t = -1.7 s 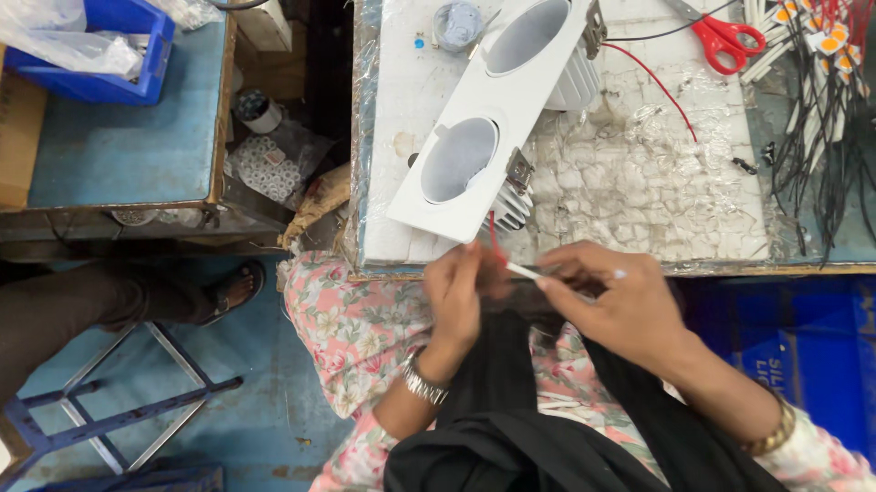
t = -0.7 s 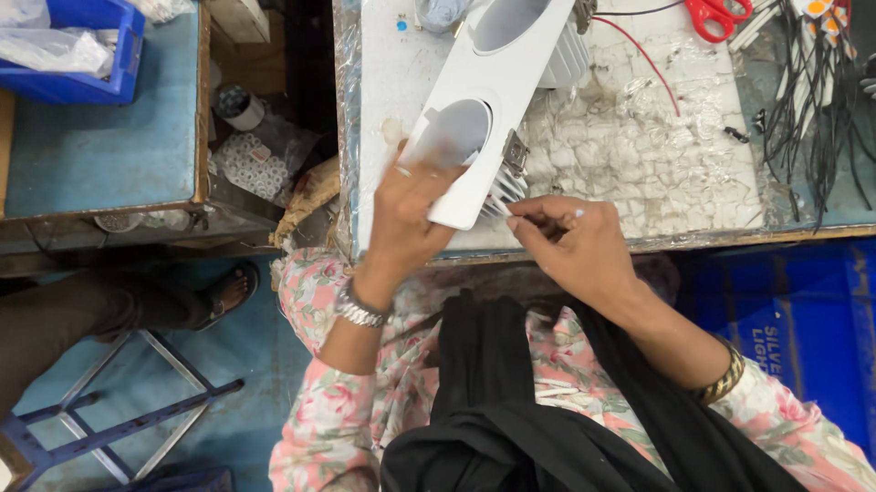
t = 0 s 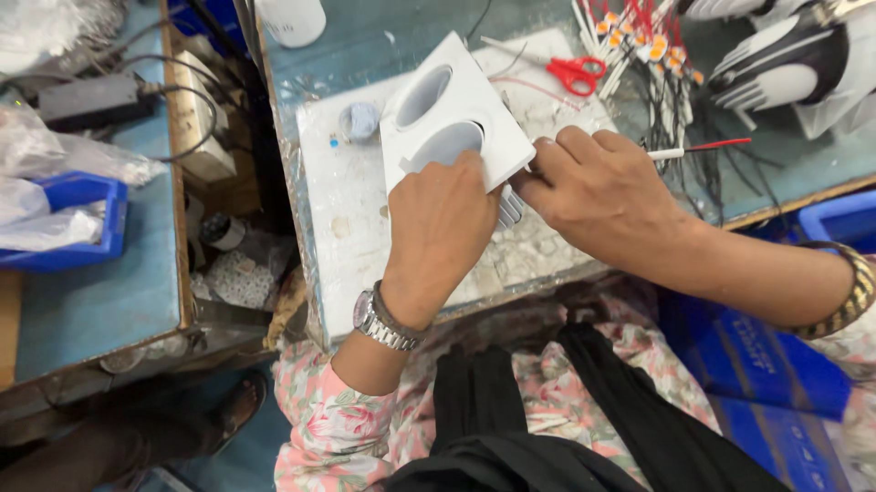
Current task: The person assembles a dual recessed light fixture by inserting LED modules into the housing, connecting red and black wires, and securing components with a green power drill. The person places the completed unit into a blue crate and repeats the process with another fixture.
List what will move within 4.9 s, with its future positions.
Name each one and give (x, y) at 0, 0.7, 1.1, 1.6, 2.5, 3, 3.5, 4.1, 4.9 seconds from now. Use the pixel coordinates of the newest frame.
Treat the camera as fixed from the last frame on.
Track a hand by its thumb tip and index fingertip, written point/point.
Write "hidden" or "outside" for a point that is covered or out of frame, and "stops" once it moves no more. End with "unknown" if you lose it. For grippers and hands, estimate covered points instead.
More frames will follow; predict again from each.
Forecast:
white dual recessed light fixture: (445, 126) (448, 111) (453, 108) (456, 104) (455, 108) (453, 111) (434, 153) (432, 172) (399, 175)
white wire sleeve: (662, 154) (682, 154) (687, 146) (681, 139) hidden hidden hidden hidden (507, 314)
left hand: (498, 172)/(471, 185) (515, 160)/(489, 176) (518, 161)/(490, 174) (519, 158)/(495, 170) (513, 174)/(490, 183) (506, 179)/(479, 186) (467, 273)/(464, 237) (421, 295)/(425, 282) (423, 253)/(421, 262)
right hand: (544, 192)/(535, 185) (541, 179)/(531, 175) (538, 175)/(534, 167) (536, 180)/(542, 172) (536, 184)/(538, 172) (521, 189)/(525, 191) (509, 279)/(503, 273) (514, 290)/(508, 280) (479, 266)/(477, 279)

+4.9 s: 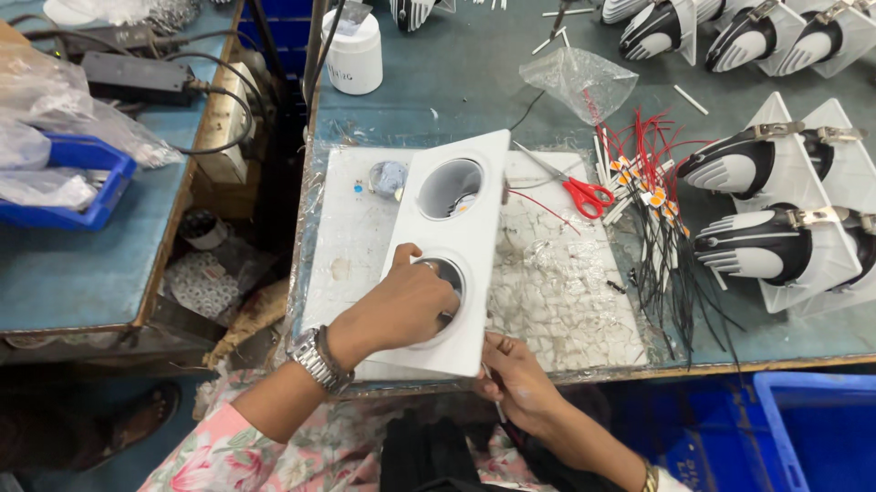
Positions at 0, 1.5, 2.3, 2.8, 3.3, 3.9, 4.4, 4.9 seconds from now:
white dual recessed light fixture: (445, 243) (452, 244) (432, 245) (447, 321) (424, 287) (424, 267) (456, 251) (467, 240)
white wire sleeve: (494, 396) (504, 369) (461, 377) (404, 391) (320, 412) (307, 367) (336, 330) (365, 310)
left hand: (437, 317)/(432, 325) (438, 316)/(443, 317) (429, 171)/(412, 183) (531, 268)/(500, 225) (495, 239)/(475, 208) (487, 223)/(476, 206) (481, 259)/(487, 216) (461, 457)/(482, 428)
right hand: (478, 344)/(473, 356) (561, 435)/(556, 454) (561, 435)/(542, 408) (561, 404)/(547, 384) (622, 311)/(624, 300) (613, 206)/(599, 203) (655, 202)/(644, 193) (593, 170)/(604, 172)

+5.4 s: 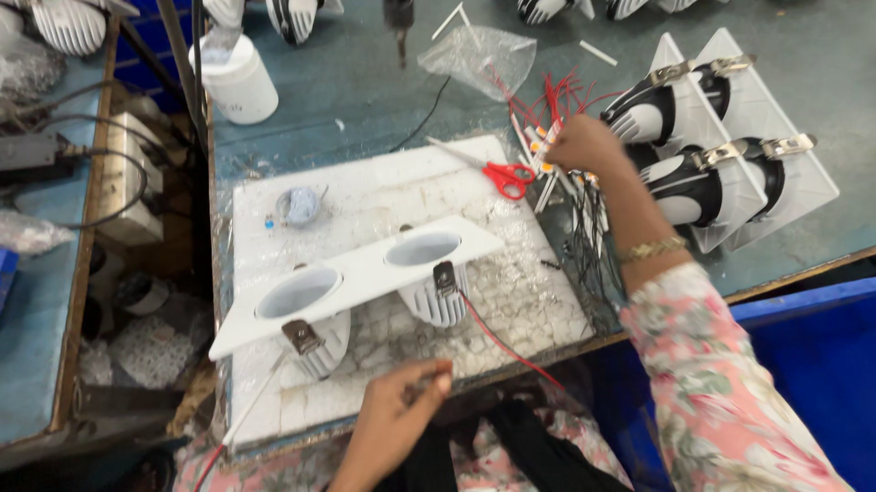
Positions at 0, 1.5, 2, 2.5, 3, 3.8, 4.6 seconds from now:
white wire sleeve: (552, 138) (502, 278) (552, 347) (557, 374) (535, 378) (573, 350) (534, 313)
left hand: (445, 386)/(447, 367) (514, 370)/(523, 373) (501, 366)/(505, 355) (498, 351)/(497, 350) (518, 361)/(514, 358) (513, 310)/(544, 319) (338, 332)/(326, 309)
right hand: (549, 157)/(562, 155) (469, 274)/(474, 288) (524, 359)/(525, 372) (561, 375)/(530, 384) (539, 379)/(522, 386) (576, 352)/(578, 345) (496, 291)/(498, 286)

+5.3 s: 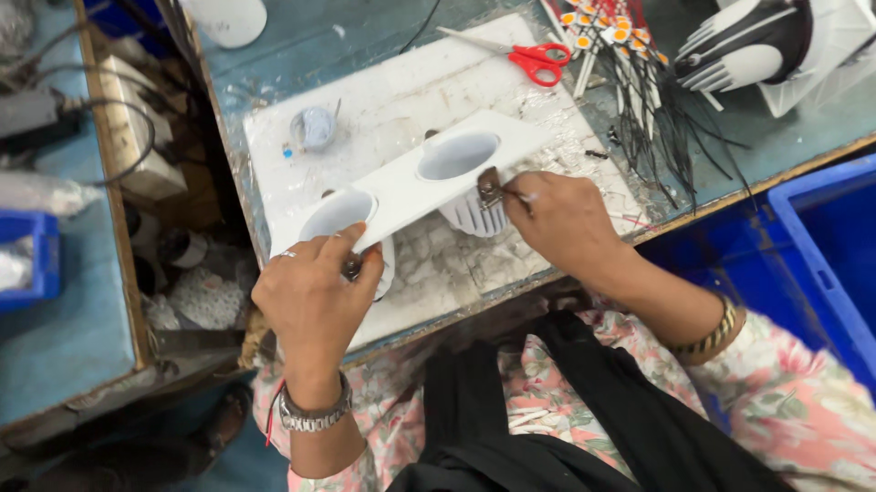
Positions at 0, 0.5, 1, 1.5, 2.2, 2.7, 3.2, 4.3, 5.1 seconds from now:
white dual recessed light fixture: (402, 189) (419, 237) (428, 247) (423, 252) (388, 235) (384, 236) (387, 235) (395, 180) (396, 181)
white wire sleeve: hidden hidden hidden hidden (320, 386) (317, 386) (307, 396) (356, 371) (372, 372)
white wire sleeve: (515, 195) hidden hidden hidden (543, 264) (540, 260) (532, 267) (504, 187) (507, 181)
left hand: (373, 249)/(358, 227) (402, 336)/(373, 299) (397, 341)/(371, 307) (406, 357)/(374, 316) (466, 196)/(461, 199) (460, 190)/(444, 199) (438, 199)/(441, 208) (375, 336)/(334, 255) (392, 360)/(359, 249)
right hand: (507, 200)/(516, 199) (530, 259)/(531, 247) (553, 267)/(547, 261) (539, 249)/(535, 232) (542, 237)/(526, 250) (587, 297)/(573, 303) (612, 229)/(606, 213) (459, 87)/(409, 68) (400, 259)/(385, 241)

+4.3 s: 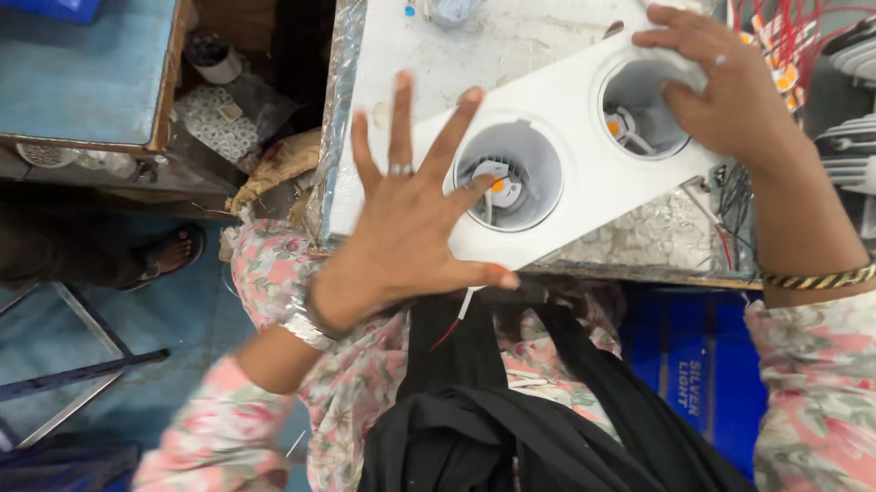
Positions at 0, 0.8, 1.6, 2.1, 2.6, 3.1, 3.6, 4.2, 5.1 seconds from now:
white dual recessed light fixture: (575, 142) (585, 142) (585, 149) (587, 149) (589, 150) (583, 152) (576, 153) (583, 154) (610, 154)
left hand: (520, 280)/(492, 181) (498, 310)/(495, 188) (519, 310)/(469, 217) (525, 309)/(476, 216) (533, 310)/(481, 216) (530, 311)/(479, 218) (527, 310)/(478, 219) (528, 302)/(483, 221) (524, 243)/(499, 198)
right hand: (672, 92)/(649, 47) (536, 218)/(519, 193) (545, 236)/(521, 214) (546, 230)/(527, 211) (551, 237)/(550, 201) (518, 260)/(520, 220) (514, 264)/(526, 212) (516, 262)/(521, 231) (705, 129)/(758, 58)

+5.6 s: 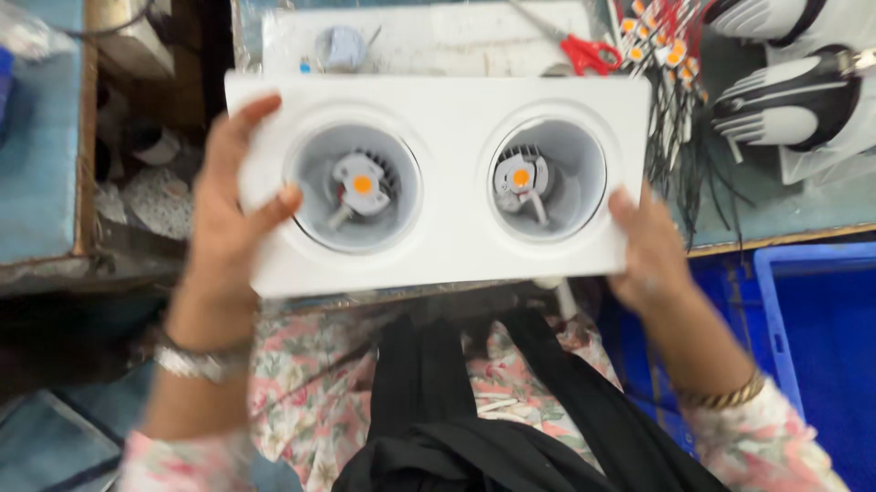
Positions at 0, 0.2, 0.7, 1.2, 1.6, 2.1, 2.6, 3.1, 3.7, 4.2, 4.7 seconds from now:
white dual recessed light fixture: (449, 183) (417, 200) (406, 200) (408, 198) (413, 193) (411, 194) stops
white wire sleeve: (271, 274) (208, 230) (213, 226) (215, 235) (215, 235) (215, 235) (215, 235) (215, 235) (215, 235) (215, 238) (208, 238)
white wire sleeve: (565, 298) (496, 344) (491, 343) (486, 343) (486, 343) (486, 343) (486, 343) (486, 343) (486, 343) (494, 345) (502, 347)
left hand: (303, 198)/(277, 115) (304, 158)/(308, 86) (497, 343)/(433, 260) (494, 337)/(459, 244) (468, 336)/(454, 248) (446, 302)/(440, 264) (454, 305)/(444, 263) (444, 292)/(448, 264) (439, 282)/(441, 275) (437, 285)/(436, 273) (491, 333)/(492, 257)
right hand: (607, 202)/(593, 172) (546, 277)/(548, 232) (538, 235)/(621, 184) (541, 204)/(619, 151) (510, 246)/(494, 229) (501, 257)/(493, 245) (515, 252)/(498, 223) (490, 281)/(492, 249) (501, 272)/(489, 238) (575, 224)/(562, 187) (604, 189)/(612, 173)

